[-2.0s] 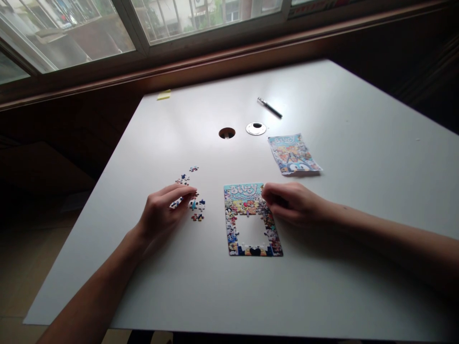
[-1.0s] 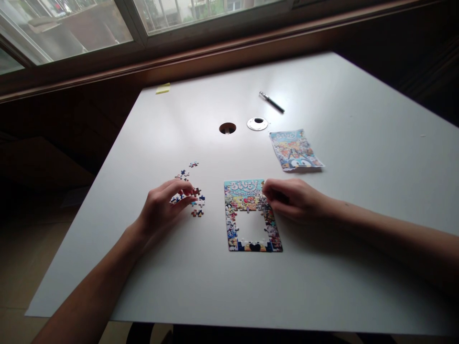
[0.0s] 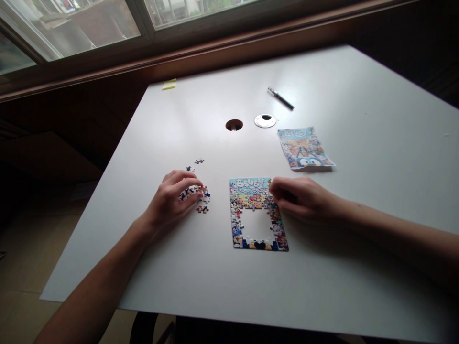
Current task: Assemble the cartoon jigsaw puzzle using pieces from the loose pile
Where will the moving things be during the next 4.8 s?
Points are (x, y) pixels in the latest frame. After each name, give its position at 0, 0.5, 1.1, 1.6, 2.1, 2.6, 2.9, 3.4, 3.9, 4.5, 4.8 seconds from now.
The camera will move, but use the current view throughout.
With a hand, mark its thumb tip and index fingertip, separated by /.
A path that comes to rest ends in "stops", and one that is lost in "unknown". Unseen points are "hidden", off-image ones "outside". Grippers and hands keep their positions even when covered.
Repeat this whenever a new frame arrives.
reddish jigsaw piece: (202, 189) (199, 189) (205, 195) (252, 238) (250, 234) (248, 209) (242, 215) stops
left hand: (200, 193)/(202, 187) (201, 194)/(195, 190) (207, 200)/(202, 196) (248, 239)/(254, 236) (248, 247)/(239, 224) (236, 222)/(235, 212) (231, 224)/(240, 219) (232, 225)/(241, 219) (232, 225)/(242, 219) (234, 230)/(246, 215) (236, 235)/(247, 216)
right hand: (278, 201)/(280, 200) (278, 201)/(280, 201) (277, 201)/(278, 201) (260, 232)/(260, 226) (255, 233)/(255, 226) (257, 211)/(256, 208) (252, 213)/(252, 209) (251, 213)/(251, 209) (254, 211)/(251, 209) (262, 211)/(246, 215) (262, 210)/(247, 213)

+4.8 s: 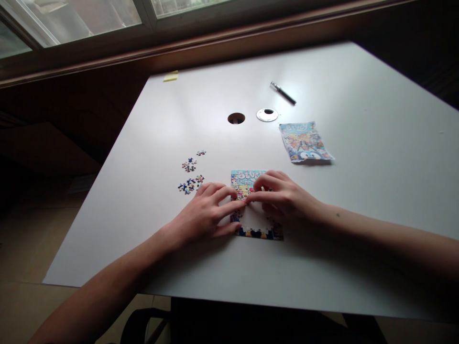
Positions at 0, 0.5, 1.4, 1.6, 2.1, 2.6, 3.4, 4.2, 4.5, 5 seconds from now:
dark multicolored jigsaw piece: (185, 166) hidden hidden hidden hidden hidden hidden hidden hidden (179, 159)
left hand: (238, 223)/(248, 205) (211, 190)/(215, 183) (180, 175)/(191, 174) (172, 177)/(190, 176) (170, 180)/(191, 178) (171, 180)/(190, 179) (172, 175)/(184, 177) (187, 174)/(193, 171) (187, 174)/(193, 170) (180, 159)/(183, 161)
right hand: (263, 200)/(248, 202) (281, 179)/(274, 182) (283, 179)/(281, 179) stops

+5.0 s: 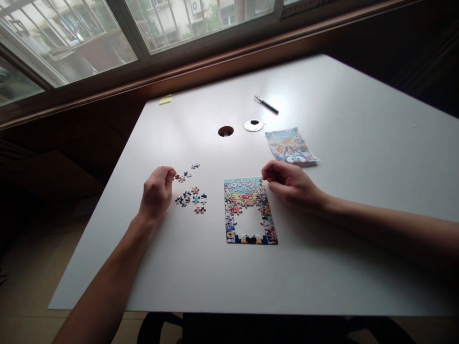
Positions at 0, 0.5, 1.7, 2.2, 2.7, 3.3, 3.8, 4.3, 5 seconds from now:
dark multicolored jigsaw piece: (174, 175) (246, 222) (246, 211) (250, 203) (247, 208) stops
left hand: (174, 175)/(178, 176) (241, 219)/(248, 216) (241, 223)/(240, 208) (234, 216)/(241, 210) (235, 223)/(246, 214) (237, 226)/(247, 213) (241, 232)/(248, 212) (243, 237)/(249, 209) (245, 239)/(249, 209)
right hand: (271, 185)/(267, 183) (254, 220)/(253, 214) (256, 216)/(253, 211) (259, 204)/(258, 205) (258, 208)/(255, 210) (258, 206)/(254, 210) (257, 208)/(257, 213) (257, 208)/(259, 213) (261, 206)/(248, 209)

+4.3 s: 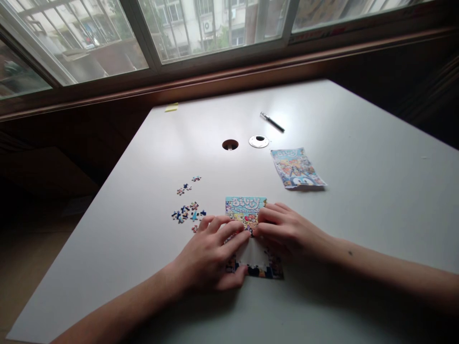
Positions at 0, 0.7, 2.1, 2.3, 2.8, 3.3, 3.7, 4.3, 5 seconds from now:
left hand: (244, 266)/(252, 234) (247, 270)/(252, 233) (168, 199)/(169, 201) (168, 196)/(169, 197) (179, 193)/(181, 190) (181, 200)/(183, 199) (180, 202)/(182, 201) (194, 230)/(197, 233) (190, 228)/(191, 226)
right hand: (261, 233)/(262, 238) (266, 231)/(252, 234) (275, 209)/(275, 212) (274, 208)/(275, 211) (272, 209)/(274, 211) (272, 210)/(275, 212) stops

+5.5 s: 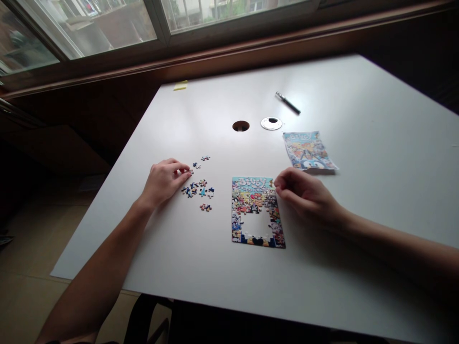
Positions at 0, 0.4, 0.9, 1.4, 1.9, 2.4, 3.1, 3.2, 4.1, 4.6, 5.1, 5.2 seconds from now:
orange and blue jigsaw piece: (190, 172) (198, 172) (263, 203) (267, 208) stops
left hand: (190, 173)/(191, 171) (199, 176)/(200, 172) (260, 207)/(266, 204) (263, 213)/(267, 210) (263, 212)/(265, 212) (259, 219)/(270, 209) (242, 238)/(242, 208) (235, 225)/(237, 199) (197, 180)/(202, 177) (200, 182)/(203, 179) (193, 195)/(194, 195) (198, 203)/(199, 201)
right hand: (278, 190)/(280, 191) (279, 192)/(282, 191) (282, 192)/(283, 191) (275, 199)/(274, 199) (273, 199)/(271, 199) (273, 198)/(270, 198) (275, 199)/(272, 199) (274, 200)/(272, 199) (277, 199)/(276, 199) stops

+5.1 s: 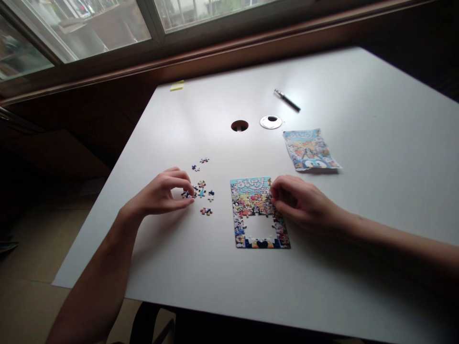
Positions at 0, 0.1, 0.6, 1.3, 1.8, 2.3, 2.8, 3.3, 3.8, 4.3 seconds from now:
navy, white and orange jigsaw piece: (206, 211) (206, 211) (209, 211) (256, 225) (257, 222) (247, 221) stops
left hand: (193, 199)/(193, 199) (198, 208)/(199, 206) (207, 212)/(210, 212) (250, 233)/(254, 231) (250, 230)/(252, 225) (234, 225)/(241, 227) (233, 224)/(243, 224) stops
right hand: (278, 202)/(278, 201) (278, 202)/(278, 201) (277, 202)/(278, 201) (263, 230)/(261, 226) (265, 222)/(264, 223) (262, 217)/(262, 219) (258, 218)/(257, 219) (261, 218)/(255, 220) (266, 218)/(252, 221) (266, 219)/(252, 222)

